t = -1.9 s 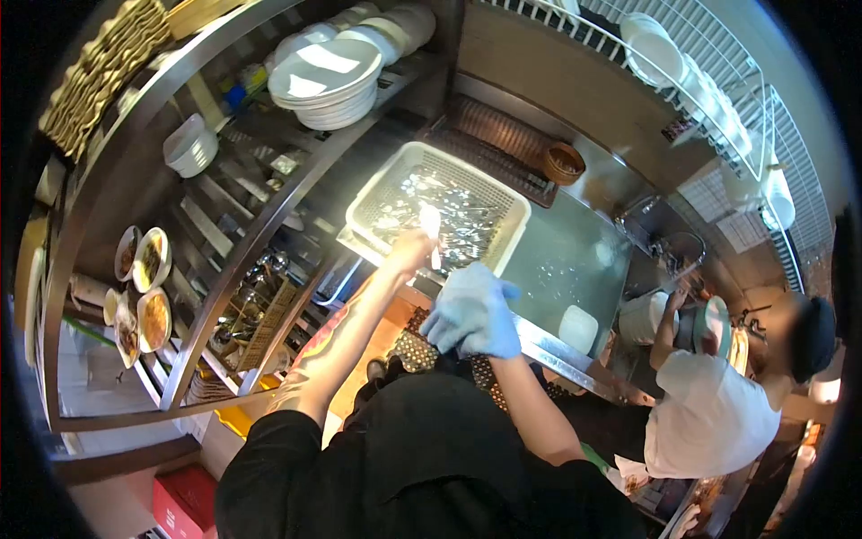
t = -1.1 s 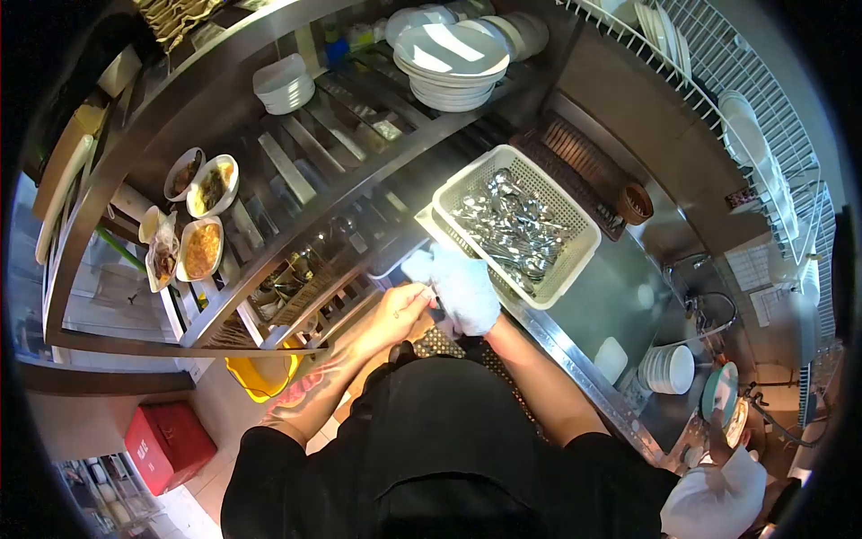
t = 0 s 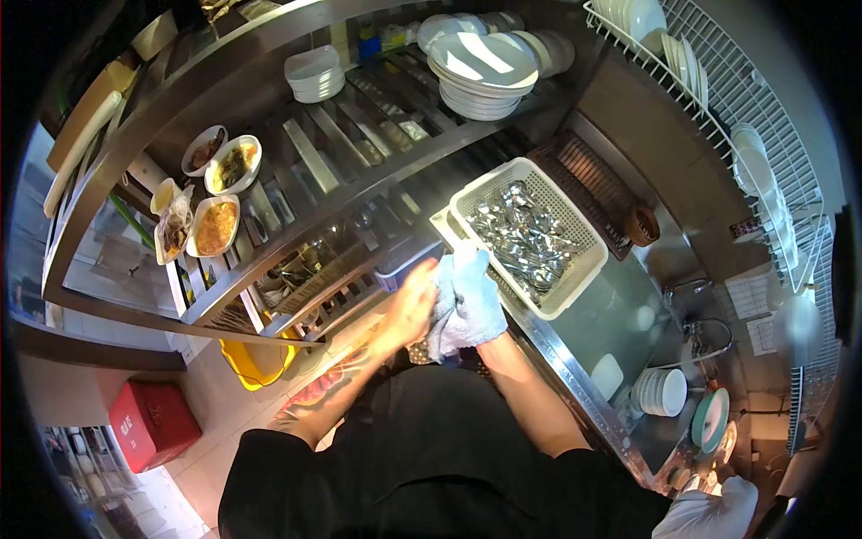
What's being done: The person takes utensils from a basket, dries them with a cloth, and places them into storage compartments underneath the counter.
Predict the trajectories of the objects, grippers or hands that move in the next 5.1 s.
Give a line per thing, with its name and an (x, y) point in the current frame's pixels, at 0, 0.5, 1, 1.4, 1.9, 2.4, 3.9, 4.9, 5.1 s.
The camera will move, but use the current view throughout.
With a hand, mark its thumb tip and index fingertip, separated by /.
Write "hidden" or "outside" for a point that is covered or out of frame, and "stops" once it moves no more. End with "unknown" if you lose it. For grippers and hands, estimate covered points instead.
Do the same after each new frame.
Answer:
light blue cloth: (466, 303) (453, 333) (473, 352) (487, 336) (503, 348) (517, 358) (555, 359) (569, 354) (571, 361)
metal spoon: (455, 263) (410, 293) hidden hidden hidden hidden hidden hidden hidden
left hand: (435, 285)/(435, 263) (392, 283)/(398, 292) (268, 299)/(269, 306) (432, 283)/(435, 278) (732, 360)/(727, 349) (696, 258)/(678, 251) (522, 253)/(530, 243) (547, 212)/(559, 190) (527, 210)/(532, 185)
right hand: (445, 274)/(452, 266) (432, 329)/(438, 316) (445, 349)/(443, 338) (479, 331)/(493, 316) (502, 339)/(505, 330) (495, 351)/(502, 334) (550, 352)/(560, 332) (584, 322)/(573, 327) (580, 325)/(567, 331)

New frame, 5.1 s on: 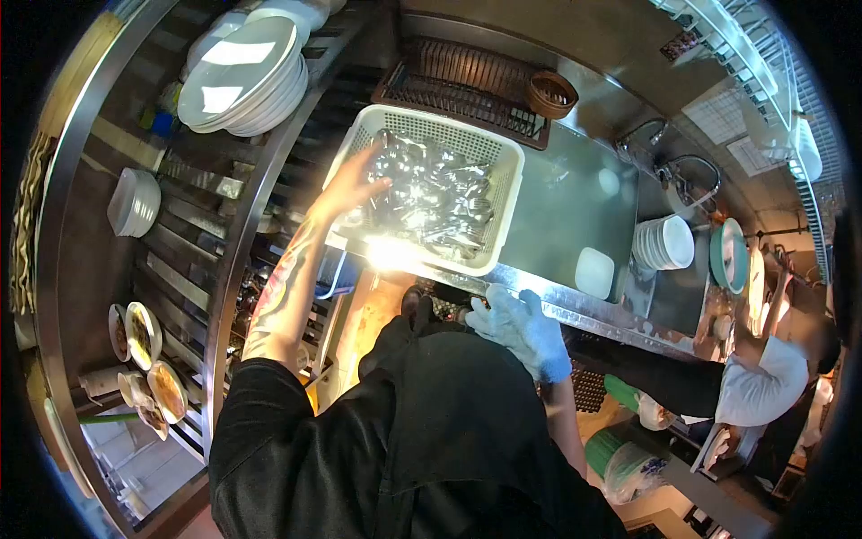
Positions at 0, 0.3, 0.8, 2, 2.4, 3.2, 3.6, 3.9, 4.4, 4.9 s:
light blue cloth: (520, 331) (521, 332) (536, 334) (450, 313) (435, 320) (408, 331) (401, 351) (390, 359) (451, 349) (455, 351)
metal fork and cutlery bunch: hidden hidden hidden (423, 339) (391, 343) (393, 332) (355, 328) (345, 352) hidden hidden
left hand: (388, 178)/(380, 143) (371, 194)/(366, 190) (417, 211)/(412, 207) (416, 330)/(412, 328) (385, 338)/(388, 351) (363, 336)/(366, 341) (338, 329)/(350, 318) (318, 340)/(326, 336) (221, 383)/(215, 377) (238, 312)/(233, 305)
right hand: (510, 291)/(504, 292) (517, 296)/(515, 283) (515, 309)/(513, 307) (430, 310)/(427, 302) (406, 304)/(413, 293) (384, 316)/(388, 308) (382, 345)/(383, 337) (374, 366)/(375, 355) (433, 340)/(439, 331) (442, 341)/(444, 328)

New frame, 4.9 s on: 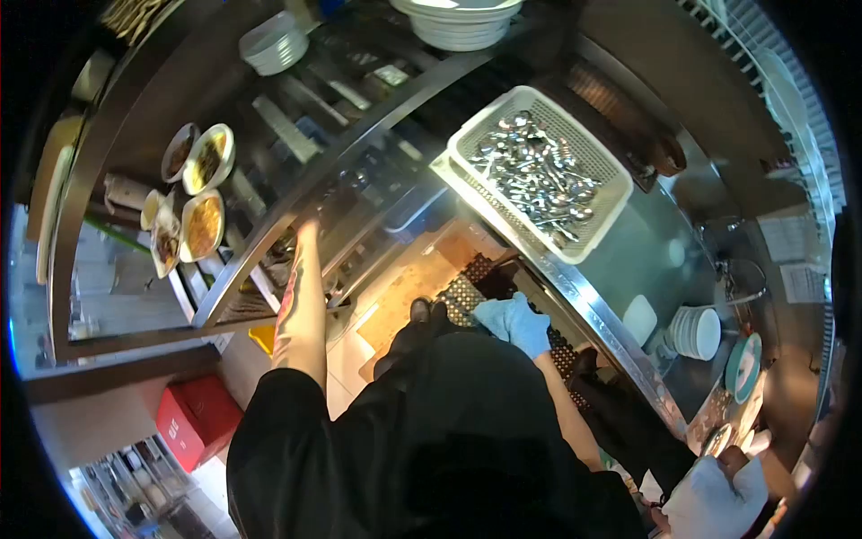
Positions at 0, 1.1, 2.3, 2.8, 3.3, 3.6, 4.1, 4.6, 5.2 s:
light blue cloth: (513, 323) (571, 285) (454, 277) (447, 304) (501, 313) (520, 321) (602, 335) (565, 312) (529, 235)
metal spoon: hidden (560, 221) (432, 243) (368, 257) hidden hidden hidden hidden hidden
left hand: (310, 199)/(307, 190) (567, 210)/(563, 210) (430, 242)/(444, 241) (344, 241)/(353, 237) (275, 230)/(272, 223) (414, 186)/(414, 177) (545, 219)/(544, 211) (532, 208)/(529, 206) (497, 252)/(497, 256)
right hand: (507, 309)/(512, 298) (566, 261)/(584, 257) (437, 257)/(440, 250) (432, 298)/(434, 284) (477, 312)/(494, 293) (499, 323)/(507, 301) (595, 330)/(608, 313) (555, 292)/(552, 285) (499, 235)/(509, 220)

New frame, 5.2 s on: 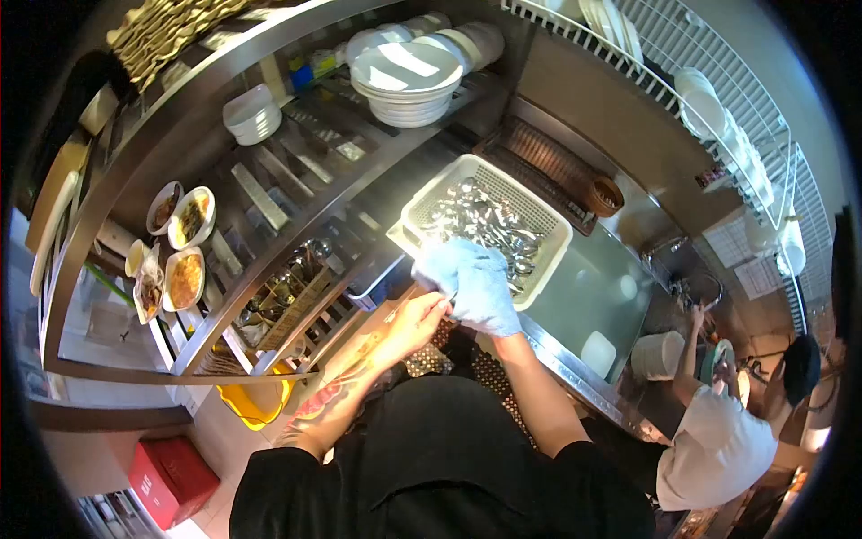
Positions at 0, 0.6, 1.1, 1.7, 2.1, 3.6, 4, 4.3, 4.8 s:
light blue cloth: (470, 283) (424, 306) (413, 333) (448, 354) (480, 363) (483, 291) (451, 289) (464, 290) (426, 300)
metal spoon: (448, 307) (403, 267) (357, 293) hidden hidden hidden hidden hidden hidden
bunch of metal spoons: hidden hidden hidden hidden hidden (451, 290) (423, 298) (418, 285) (401, 282)
left hand: (444, 302)/(445, 306) (396, 295)/(394, 293) (349, 284)/(357, 285) (229, 293)/(228, 286) (383, 251)/(385, 246) (451, 296)/(445, 297) (420, 302)/(417, 300) (419, 293)/(419, 293) (401, 315)/(411, 309)
right hand: (444, 286)/(451, 272) (402, 298)/(402, 290) (385, 327)/(394, 324) (421, 355)/(431, 346) (451, 352)/(462, 351) (459, 280)/(464, 275) (428, 268)/(437, 267) (444, 261)/(450, 266) (431, 301)/(430, 295)

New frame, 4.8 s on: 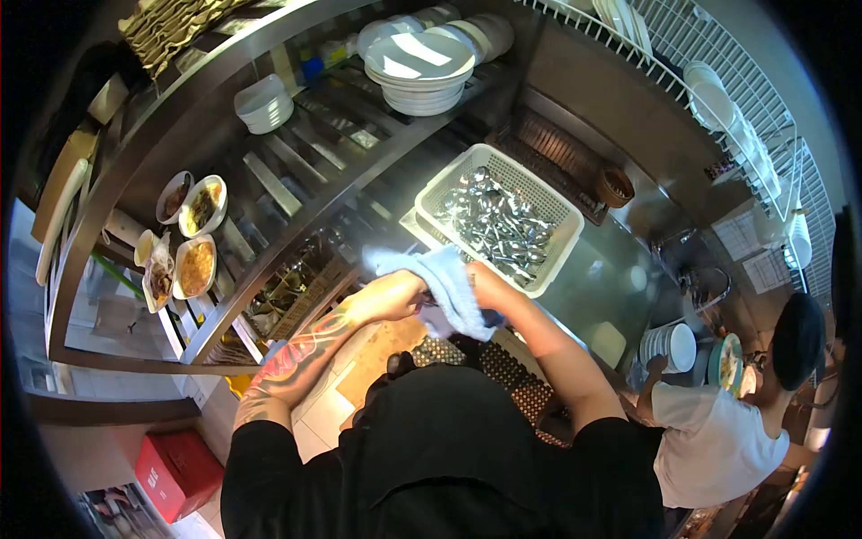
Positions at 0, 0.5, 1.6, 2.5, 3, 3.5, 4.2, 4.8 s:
light blue cloth: (442, 286) (487, 294) (434, 313) (482, 352) (523, 355) (572, 351) (529, 286) (466, 299)
bunch of metal spoons: (416, 267) (399, 264) (394, 280) hidden hidden hidden hidden hidden
left hand: (417, 300)/(427, 294) (400, 265)/(408, 259) (405, 270)/(411, 271) (246, 279)/(251, 276) (450, 239)/(452, 233) (495, 226)/(488, 224) (511, 286)/(505, 293) (445, 283)/(445, 276)
right hand: (447, 287)/(446, 280) (485, 278)/(466, 275) (405, 301)/(406, 299) (454, 358)/(472, 341) (503, 361)/(506, 342) (576, 338)/(572, 308) (510, 270)/(513, 268) (447, 282)/(446, 268)

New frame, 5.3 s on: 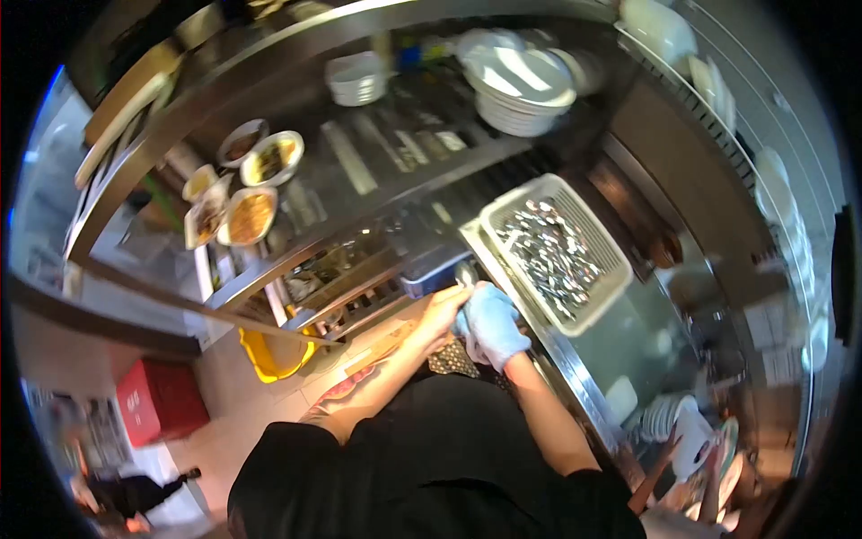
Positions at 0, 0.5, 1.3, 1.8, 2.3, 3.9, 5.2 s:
light blue cloth: (490, 325) (473, 340) (510, 373) (547, 382) (574, 398) (486, 356) (560, 381)
metal spoon: (467, 283) (398, 285) hidden hidden hidden hidden hidden
left hand: (469, 285)/(477, 288) (384, 273)/(392, 273) (306, 239)/(302, 235) (545, 272)/(547, 269) (561, 272)/(559, 270) (387, 285)/(392, 284) (533, 246)/(534, 245)
right hand: (473, 304)/(474, 300) (441, 336)/(449, 341) (484, 367)/(494, 365) (530, 361)/(530, 356) (565, 377)/(563, 373) (459, 343)/(461, 343) (535, 369)/(540, 349)

